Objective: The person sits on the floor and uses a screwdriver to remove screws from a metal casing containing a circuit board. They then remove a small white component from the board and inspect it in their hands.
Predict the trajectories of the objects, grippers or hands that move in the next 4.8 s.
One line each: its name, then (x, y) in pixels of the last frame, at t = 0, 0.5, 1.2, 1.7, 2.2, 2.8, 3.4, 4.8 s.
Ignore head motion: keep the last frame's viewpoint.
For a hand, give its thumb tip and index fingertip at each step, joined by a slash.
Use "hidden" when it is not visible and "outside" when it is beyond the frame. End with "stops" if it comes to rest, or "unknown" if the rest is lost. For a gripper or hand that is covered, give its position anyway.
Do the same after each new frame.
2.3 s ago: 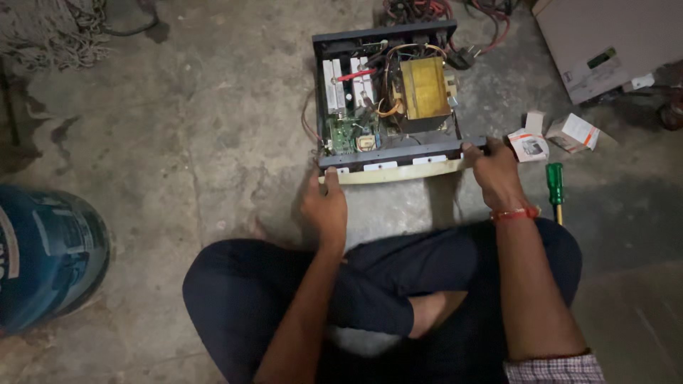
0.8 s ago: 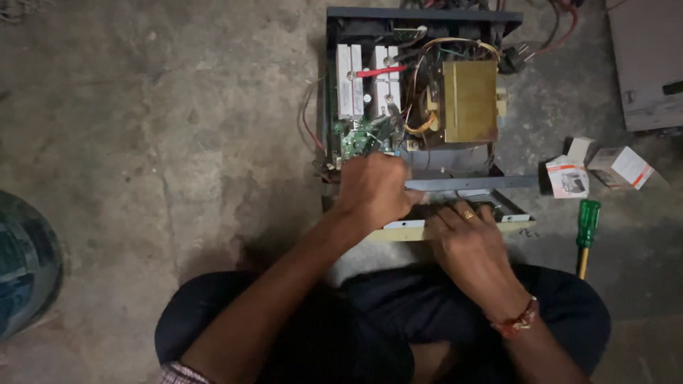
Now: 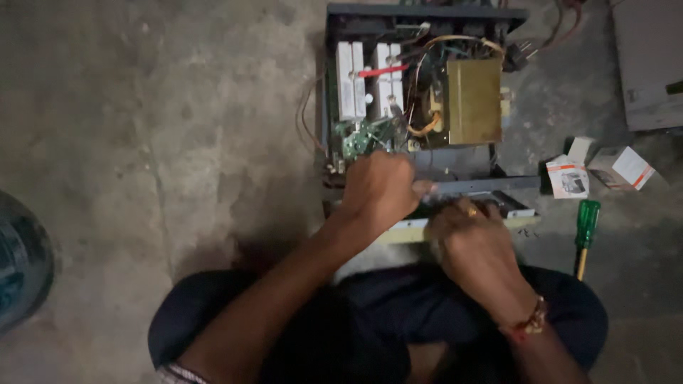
cream front panel with green circuit strip: (427, 226) (435, 235) (437, 226) (430, 224) (423, 226) (431, 227) (431, 225) (425, 212)
left hand: (434, 187)/(403, 183) (431, 189)/(398, 185) (432, 200)/(403, 192) (426, 204)/(399, 192) (423, 197)/(402, 187) (422, 196)/(397, 185) (415, 203)/(406, 196) (386, 218)/(356, 191)
right hand: (442, 242)/(443, 235) (439, 252)/(436, 230) (449, 245)/(437, 226) (432, 239)/(437, 219) (429, 235)/(423, 220) (424, 237)/(420, 223) (432, 239)/(423, 215) (372, 190)/(385, 167)

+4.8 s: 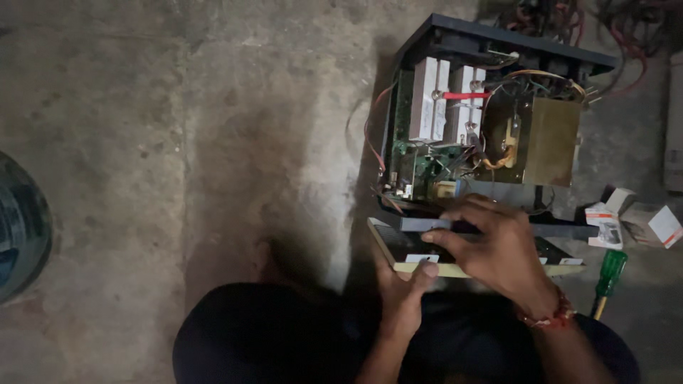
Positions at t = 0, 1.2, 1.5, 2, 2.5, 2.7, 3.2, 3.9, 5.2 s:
cream front panel with green circuit strip: (470, 263) (478, 262) (488, 268) (507, 330) (510, 338) (511, 338) (518, 345) (471, 295) (463, 284)
left hand: (432, 267)/(388, 223) (438, 258)/(400, 224) (375, 251)/(401, 230) (386, 290)/(398, 290) (381, 298)/(391, 297) (378, 296)/(388, 295) (374, 296)/(384, 293) (355, 290)/(375, 286) (392, 273)/(391, 260)
right hand: (429, 238)/(445, 216) (433, 235)/(454, 216) (462, 218)/(477, 235) (510, 204)/(496, 217) (513, 250)/(490, 250) (513, 249)/(498, 246) (504, 227)/(500, 228) (431, 223)/(464, 219) (468, 260)/(474, 231)

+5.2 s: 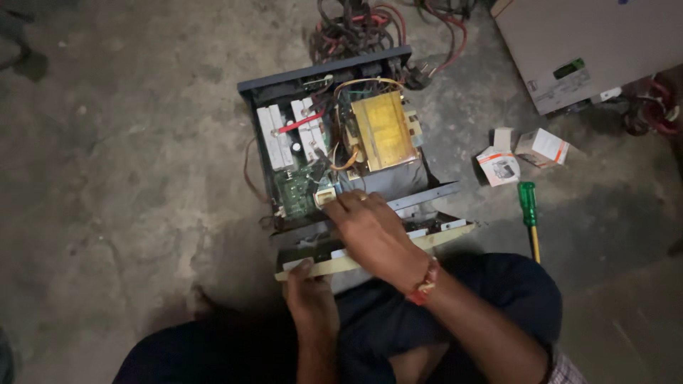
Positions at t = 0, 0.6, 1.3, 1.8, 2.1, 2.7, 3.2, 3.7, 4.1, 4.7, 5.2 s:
cream front panel with green circuit strip: (374, 252) (366, 243) (365, 239) (362, 245) (360, 246) (359, 242) (355, 239) (355, 243) stops
left hand: (304, 265)/(305, 254) (300, 280)/(297, 267) (302, 263)/(308, 251) (307, 286)/(308, 265) (313, 284)/(310, 264) (314, 274)/(304, 260) (318, 269)/(314, 258) (317, 268)/(316, 258) (320, 272)/(316, 256) (311, 264)/(312, 249) (312, 263)/(315, 252)
right hand: (335, 232)/(327, 207) (448, 221)/(452, 218) (445, 219)/(469, 236) (455, 239)/(463, 232) (442, 224)/(447, 216) (441, 209)/(448, 199) (441, 207)/(441, 200) (440, 217)/(438, 211) (436, 226)/(435, 217) (438, 227)/(435, 211) (445, 224)/(436, 209)

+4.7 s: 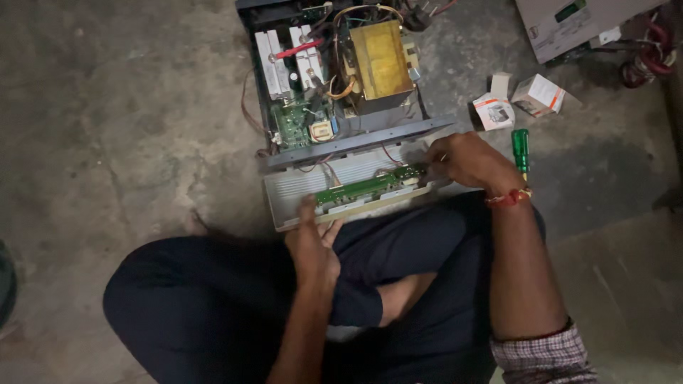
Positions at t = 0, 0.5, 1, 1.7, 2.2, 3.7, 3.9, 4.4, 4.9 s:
cream front panel with green circuit strip: (354, 187) (355, 187) (355, 188) (353, 178) (348, 174) stops
green-handled screwdriver: (521, 158) (521, 158) (521, 158) (630, 88) (348, 156) (312, 173) stops
left hand: (310, 199)/(311, 193) (310, 197)/(313, 194) (316, 204)/(310, 197) (306, 209)/(302, 195) (295, 197)/(303, 190) (303, 196)/(304, 189) (307, 196)/(307, 191) stops
right hand: (434, 171)/(431, 158) (441, 169)/(432, 157) (518, 151)/(520, 150) (595, 117)/(615, 92) (346, 151)/(370, 97) (310, 162)/(319, 127) (309, 165)/(310, 131) (312, 174)/(300, 152) (305, 172)/(300, 108)

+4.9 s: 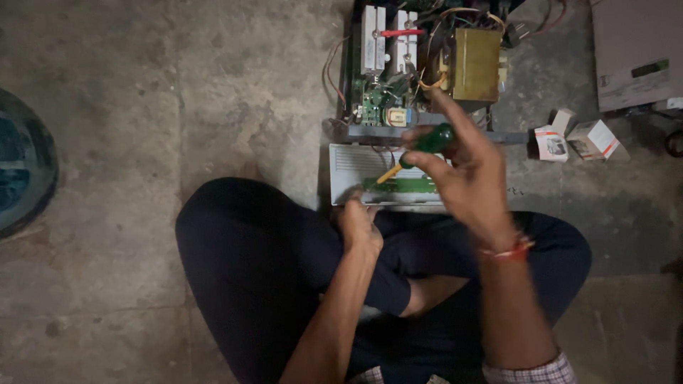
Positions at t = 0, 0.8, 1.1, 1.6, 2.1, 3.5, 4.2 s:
green-handled screwdriver: (412, 157) (413, 155) (413, 153) (411, 155) (410, 152) (416, 154) (493, 158)
left hand: (360, 189)/(354, 182) (360, 187)/(356, 180) (361, 186)/(356, 179) (359, 186)/(358, 179) (357, 188)/(354, 179) (351, 196)/(355, 189) (362, 194)/(363, 193)
right hand: (410, 157)/(431, 97) (396, 167)/(395, 157) (389, 168)/(396, 160) (385, 171)/(393, 161) (384, 169)/(390, 156) (387, 175)/(393, 163) (463, 172)/(470, 162)

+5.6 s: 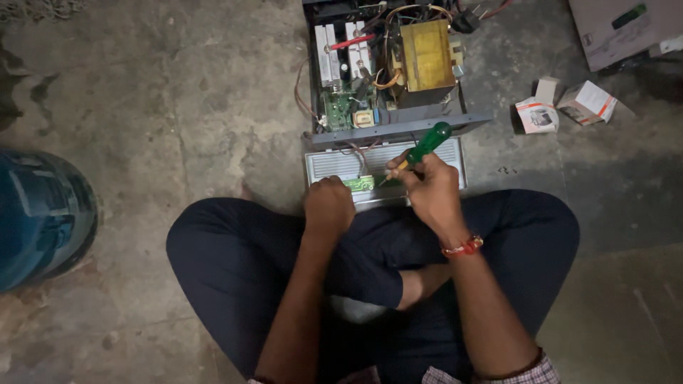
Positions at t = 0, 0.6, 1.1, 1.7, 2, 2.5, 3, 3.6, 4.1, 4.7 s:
green-handled screwdriver: (414, 156) (428, 151) (436, 146) (418, 161) (428, 158) (578, 136) (420, 161) (411, 160) (411, 176) (394, 186)
left hand: (342, 191)/(335, 187) (358, 177)/(360, 177) (353, 172)/(363, 164) (368, 177)/(369, 173) (360, 185)/(367, 161) (443, 151)/(459, 132) (390, 164)/(397, 132) (395, 169)/(409, 141) (400, 185)/(419, 152) (396, 200)/(383, 174)
right hand: (397, 170)/(397, 164) (406, 165)/(409, 158) (408, 164)/(415, 157) (392, 167)/(400, 163) (412, 164)/(414, 158) (526, 130)/(543, 129) (404, 172)/(410, 166) (395, 170)/(404, 168) (399, 183)/(405, 181) (397, 192)/(389, 181)

